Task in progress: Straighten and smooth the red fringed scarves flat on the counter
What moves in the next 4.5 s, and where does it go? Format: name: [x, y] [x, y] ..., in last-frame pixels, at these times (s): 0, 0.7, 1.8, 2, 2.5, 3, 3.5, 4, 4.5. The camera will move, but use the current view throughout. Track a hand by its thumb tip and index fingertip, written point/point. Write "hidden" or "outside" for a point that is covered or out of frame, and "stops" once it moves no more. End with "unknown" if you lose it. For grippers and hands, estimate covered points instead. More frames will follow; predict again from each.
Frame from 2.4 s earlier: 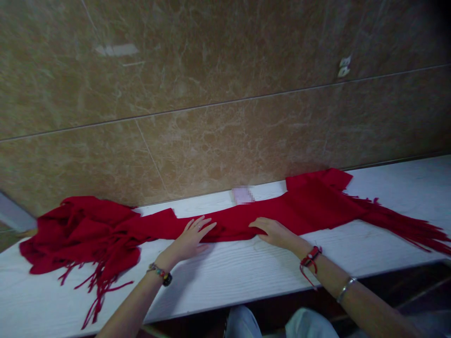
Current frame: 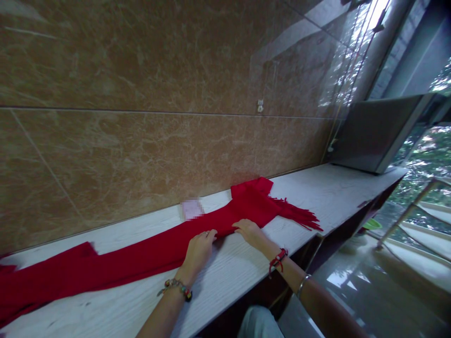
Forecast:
left hand: [213, 238]/[216, 237] [218, 241]/[219, 240] [224, 260]/[224, 247] [216, 247]/[209, 244] [208, 253]/[212, 251] [208, 252]/[212, 248] [204, 249]/[209, 248] stops
right hand: [236, 230]/[231, 228] [238, 229]/[233, 231] [232, 243]/[229, 245] [233, 242]/[228, 245] [233, 237]/[229, 240] [234, 234]/[230, 236] [235, 233]/[229, 234] [235, 232]/[229, 232] [235, 237]/[226, 236]

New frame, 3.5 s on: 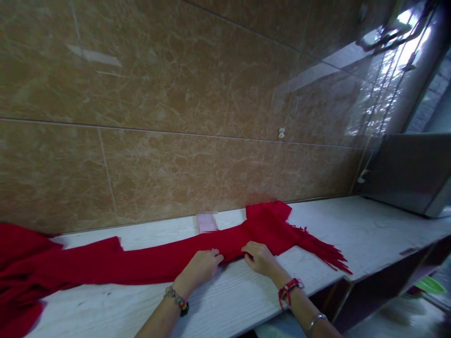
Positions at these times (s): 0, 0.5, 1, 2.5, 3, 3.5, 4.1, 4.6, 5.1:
long red fringed scarf: [203, 244] [204, 243] [206, 242] [209, 244] [211, 243] [212, 243] [209, 245] [209, 246] [207, 257]
left hand: [216, 263]/[221, 263] [218, 262]/[221, 262] [217, 264]/[219, 264] [207, 263]/[210, 263] [204, 261]/[211, 258] [208, 262]/[212, 261] [209, 272]/[213, 270] [202, 271]/[211, 268] [161, 282]/[175, 273]
right hand: [248, 253]/[241, 253] [248, 252]/[242, 251] [248, 257]/[239, 254] [231, 257]/[226, 257] [239, 253]/[234, 252] [235, 256]/[232, 257] [233, 264]/[230, 264] [231, 268]/[231, 271] [232, 272]/[227, 274]

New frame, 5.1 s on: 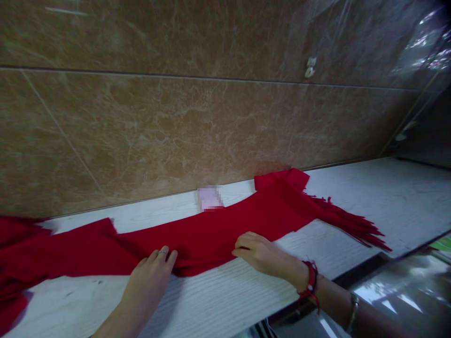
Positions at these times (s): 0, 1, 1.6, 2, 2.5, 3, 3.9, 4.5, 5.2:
left hand: [154, 270]/[173, 256] [203, 241]/[202, 228] [211, 239]/[194, 221] [212, 241]/[195, 220] [211, 240]/[194, 219] [211, 242]/[197, 222] [208, 241]/[189, 223] [207, 241]/[189, 223] [217, 257]/[210, 232]
right hand: [238, 256]/[232, 256] [239, 235]/[229, 225] [227, 232]/[228, 214] [221, 221]/[230, 208] [222, 217]/[234, 204] [212, 222]/[229, 202] [232, 222]/[232, 207] [237, 235]/[228, 224] [245, 245]/[240, 226]

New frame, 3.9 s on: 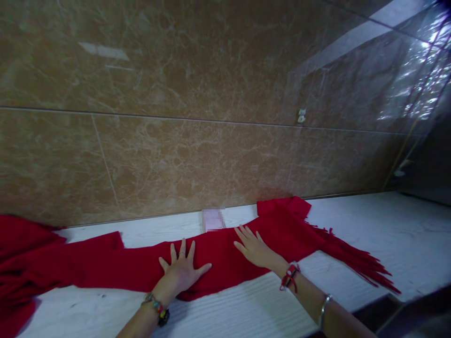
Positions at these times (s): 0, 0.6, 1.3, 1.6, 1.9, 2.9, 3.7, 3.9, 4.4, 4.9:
long red fringed scarf: [215, 260] [214, 260] [218, 257] [216, 257] [217, 258] [220, 257] [204, 263] [205, 262] [204, 263] [207, 261]
left hand: [210, 262]/[193, 242] [209, 262]/[193, 242] [219, 279]/[213, 254] [219, 281]/[213, 255] [219, 280]/[213, 255] [215, 271]/[209, 249] [116, 277]/[134, 269] [113, 263]/[135, 251] [173, 296]/[188, 281] [194, 289]/[197, 277]
right hand: [234, 245]/[235, 230] [239, 259]/[230, 246] [246, 270]/[242, 250] [241, 271]/[235, 252] [236, 276]/[227, 255] [260, 241]/[257, 228] [227, 268]/[221, 252] [227, 267]/[221, 252] [227, 270]/[218, 258] [227, 269]/[218, 259]

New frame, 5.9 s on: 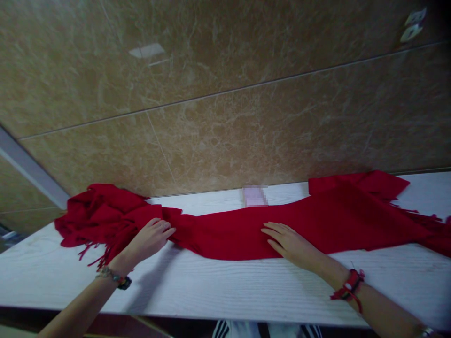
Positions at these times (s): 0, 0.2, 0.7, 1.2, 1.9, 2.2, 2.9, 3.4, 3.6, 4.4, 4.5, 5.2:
long red fringed scarf: [243, 233] [242, 234] [246, 226] [246, 225] [248, 224] [250, 229] stops
left hand: [164, 235]/[175, 233] [185, 248]/[201, 243] [197, 233]/[205, 230] [222, 252]/[228, 235] [235, 236]/[237, 235] [242, 259]/[243, 251] [248, 247]/[253, 232] [256, 253]/[250, 230] [253, 254]/[245, 228] [252, 243]/[237, 219] [252, 243]/[236, 219] unknown
right hand: [270, 240]/[260, 231] [268, 246]/[257, 236] [261, 255]/[250, 241] [263, 241]/[254, 234] [271, 235]/[264, 231] [275, 247]/[269, 250] [276, 252]/[269, 256] [274, 257]/[268, 255] [270, 249]/[264, 236] [280, 236]/[269, 221] [283, 228]/[275, 215] [271, 242]/[255, 228]

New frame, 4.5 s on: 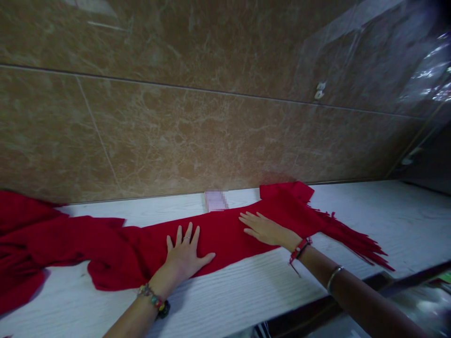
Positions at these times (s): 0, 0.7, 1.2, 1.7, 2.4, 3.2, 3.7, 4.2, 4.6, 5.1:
long red fringed scarf: [217, 239] [216, 240] [217, 239] [218, 240] [214, 242] [216, 239] [218, 236] [213, 230] [215, 231] [216, 233]
right hand: [244, 233]/[236, 220] [233, 249]/[218, 236] [236, 225]/[226, 215] [231, 210]/[232, 211] [230, 211]/[227, 202] [233, 249]/[224, 232] [237, 251]/[230, 238] [225, 257]/[217, 251] [225, 249]/[223, 250] [217, 257]/[216, 255]

